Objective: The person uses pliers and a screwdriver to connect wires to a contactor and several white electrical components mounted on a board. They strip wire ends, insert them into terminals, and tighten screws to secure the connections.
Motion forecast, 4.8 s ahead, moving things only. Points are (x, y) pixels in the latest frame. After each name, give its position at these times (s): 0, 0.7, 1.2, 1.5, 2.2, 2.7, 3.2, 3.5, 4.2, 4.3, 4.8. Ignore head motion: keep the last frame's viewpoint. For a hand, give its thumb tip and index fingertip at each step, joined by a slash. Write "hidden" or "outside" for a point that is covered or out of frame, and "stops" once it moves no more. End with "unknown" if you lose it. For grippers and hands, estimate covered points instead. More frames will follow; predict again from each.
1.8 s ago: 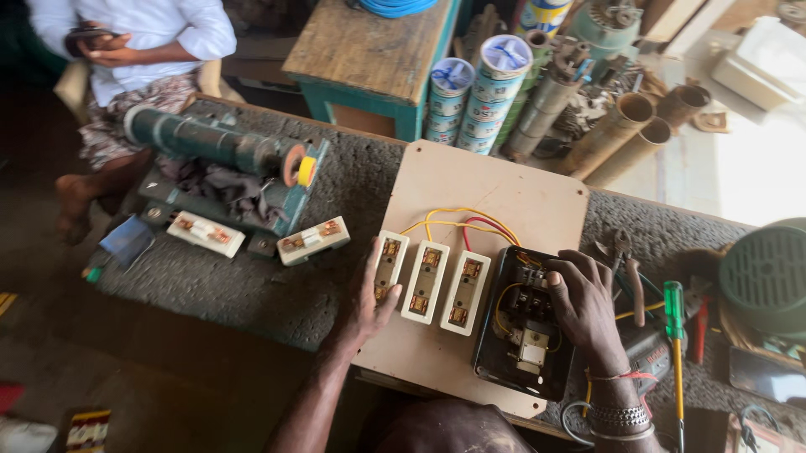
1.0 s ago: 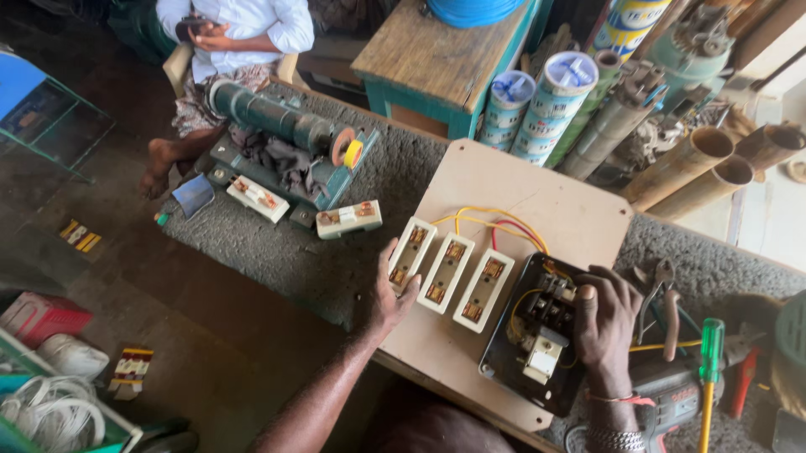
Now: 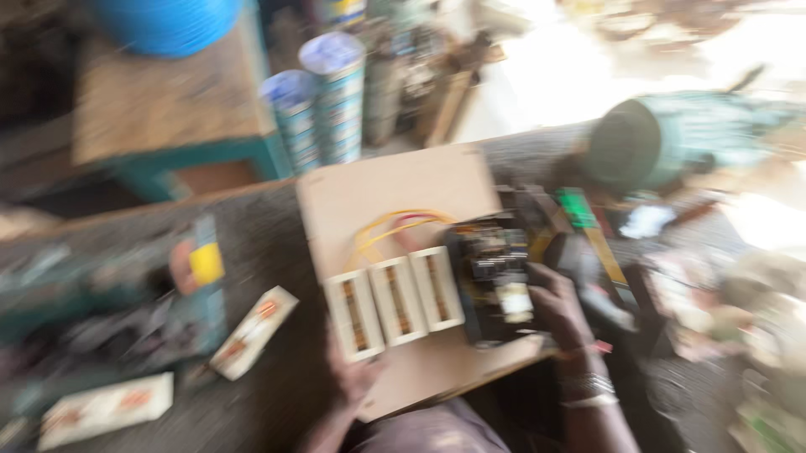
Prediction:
beige board with fuse bases and contactor: (418, 279) (430, 273) (431, 275) (427, 268) (416, 263) stops
white ceramic fuse carrier: (253, 332) (253, 332) (253, 332) (253, 332) (260, 345) (309, 352) (311, 355) (299, 367) (317, 369) (318, 368) (323, 370)
green-handled screwdriver with yellow shaft: (594, 239) (594, 239) (594, 239) (594, 239) (594, 239) (573, 245) (539, 282) (503, 321) (394, 319) (396, 321) (401, 329)
left hand: (385, 348)/(342, 315) (388, 344)/(329, 296) (382, 339)/(337, 285) (389, 332)/(337, 288) (266, 353)/(258, 299) (327, 348)/(310, 308) (324, 376)/(311, 305) (300, 346)/(322, 319) (317, 333)/(338, 327) (320, 333)/(339, 327) (328, 337)/(347, 330)
right hand: (526, 289)/(511, 269) (537, 284)/(522, 268) (529, 283)/(521, 274) (528, 276)/(526, 269) (534, 335)/(533, 318) (582, 284)/(592, 270) (572, 196)/(587, 175) (412, 325)/(421, 300) (313, 332)/(348, 304) (315, 334)/(352, 307) (320, 342)/(356, 316)

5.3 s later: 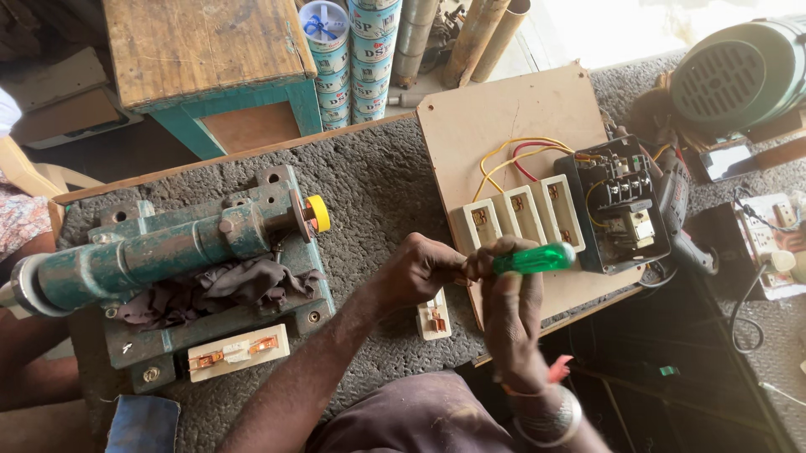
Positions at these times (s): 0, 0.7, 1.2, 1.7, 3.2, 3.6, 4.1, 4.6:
white ceramic fuse carrier: (433, 311) (432, 303) (432, 302) (432, 302) (433, 311) (433, 314) (434, 318) (439, 329)
green-handled screwdriver with yellow shaft: (506, 263) (510, 271) (511, 275) (507, 281) (488, 254) (482, 265) (487, 280) (510, 308)
left hand: (464, 277)/(475, 276) (443, 319)/(452, 273) (446, 317)/(451, 275) (447, 315)/(448, 279) (461, 273)/(469, 265) (467, 264)/(461, 255) (461, 282)/(451, 264) (468, 307)/(482, 287)
right hand: (505, 269)/(496, 234) (549, 270)/(568, 249) (540, 274)/(562, 253) (539, 287)/(561, 262) (557, 223)/(506, 264) (447, 272)/(450, 247) (456, 279)/(455, 261) (484, 303)/(481, 281)

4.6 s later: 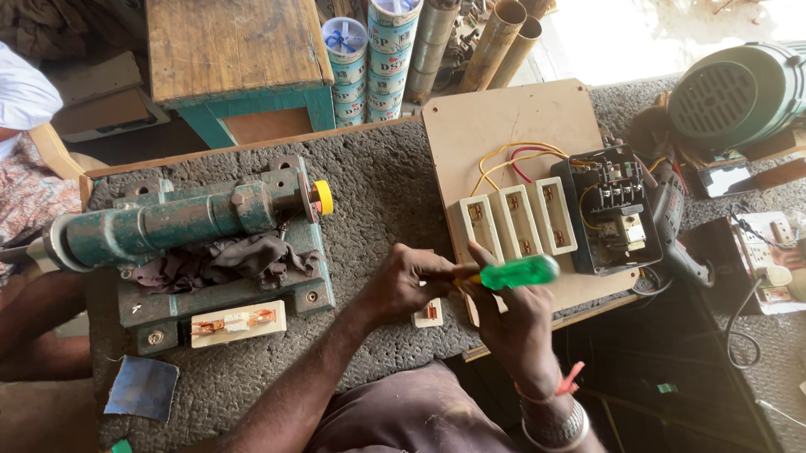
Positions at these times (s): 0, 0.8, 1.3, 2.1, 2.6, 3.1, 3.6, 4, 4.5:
white ceramic fuse carrier: (427, 308) (427, 285) (427, 285) (422, 277) (428, 286) (426, 304) (428, 291) (429, 291) (441, 286)
green-handled screwdriver with yellow shaft: (491, 277) (496, 300) (493, 304) (489, 311) (484, 310) (473, 291) (510, 309) (492, 337) (563, 360)
left hand: (457, 289)/(471, 271) (460, 308)/(469, 301) (459, 308)/(465, 301) (462, 336)/(484, 302) (475, 316)/(451, 299) (465, 311)/(459, 300) (410, 290)/(410, 277) (447, 344)/(421, 258) (460, 333)/(439, 251)
right hand: (471, 282)/(468, 259) (471, 298)/(476, 271) (465, 310)/(475, 282) (581, 336)/(561, 345) (482, 316)/(483, 308) (480, 337)/(466, 296) (527, 310)/(522, 321) (542, 384)/(520, 362) (644, 434)/(615, 416)

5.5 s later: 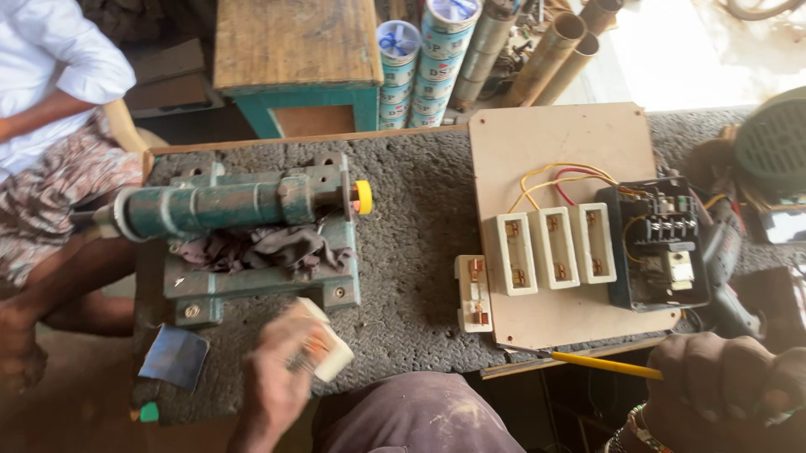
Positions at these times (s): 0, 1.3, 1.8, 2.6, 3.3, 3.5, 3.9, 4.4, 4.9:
white ceramic fuse carrier: (320, 341) (442, 304) (440, 303) (441, 309) (438, 319) (440, 313) (439, 316) (443, 312) (446, 297)
green-handled screwdriver with yellow shaft: (674, 376) (507, 244) (500, 249) (505, 261) (478, 267) (470, 269) (483, 252) (500, 282) (502, 303)
left hand: (321, 344)/(320, 330) (461, 270)/(473, 263) (456, 272)/(470, 267) (460, 281)/(473, 277) (474, 289)/(469, 265) (465, 276)/(461, 270) (476, 269)/(480, 258) (473, 289)/(481, 290) (466, 311)/(471, 315)
right hand: (805, 405)/(752, 396) (517, 215)/(509, 219) (506, 221)/(501, 224) (557, 262)/(526, 265) (459, 270)/(455, 251) (459, 289)/(451, 254) (461, 270)/(463, 241) (485, 289)/(481, 271) (483, 309)/(481, 293)

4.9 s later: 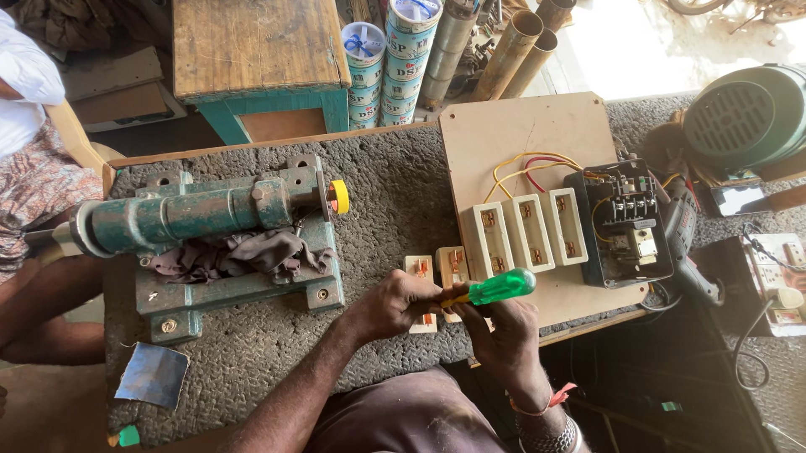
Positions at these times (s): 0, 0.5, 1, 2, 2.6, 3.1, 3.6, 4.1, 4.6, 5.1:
white ceramic fuse carrier: (421, 293) (420, 295) (421, 295) (422, 295) (423, 293) (419, 282) (423, 277) (423, 277) (439, 264) (435, 284)
green-handled screwdriver with yellow shaft: (476, 294) (470, 306) (473, 318) (480, 314) (476, 316) (487, 302) (506, 330) hidden hidden hidden
left hand: (443, 306)/(448, 309) (442, 308)/(466, 297) (435, 313)/(457, 315) (439, 314)/(458, 309) (441, 323)/(459, 320) (454, 311)/(460, 311) (434, 327)/(439, 319) (409, 314)/(417, 310) (442, 322)/(448, 323) (457, 317)/(458, 322)
right hand: (458, 302)/(455, 286) (454, 315)/(456, 299) (452, 326)/(454, 309) (458, 320)/(456, 301) (558, 342)/(533, 368) (565, 297)/(498, 286) (545, 366)/(527, 359) (401, 307)/(396, 284) (456, 287)/(439, 256) (550, 348)/(538, 358)

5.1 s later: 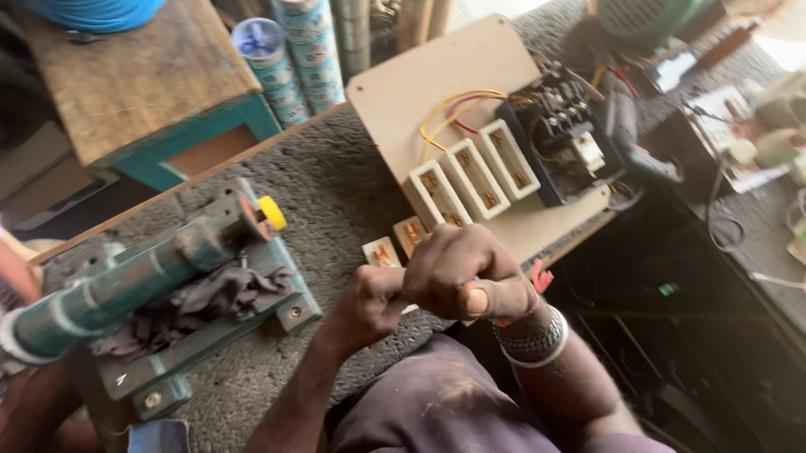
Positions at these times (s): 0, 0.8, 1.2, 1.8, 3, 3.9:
green-handled screwdriver with yellow shaft: hidden (330, 227) (341, 248) (351, 244) (351, 244) hidden
left hand: (416, 290)/(418, 294) (338, 264)/(323, 237) (352, 286)/(346, 268) (345, 318)/(344, 302) outside outside
right hand: (471, 301)/(479, 309) (490, 264)/(477, 281) (417, 311)/(419, 318) (396, 363)/(400, 362) outside outside

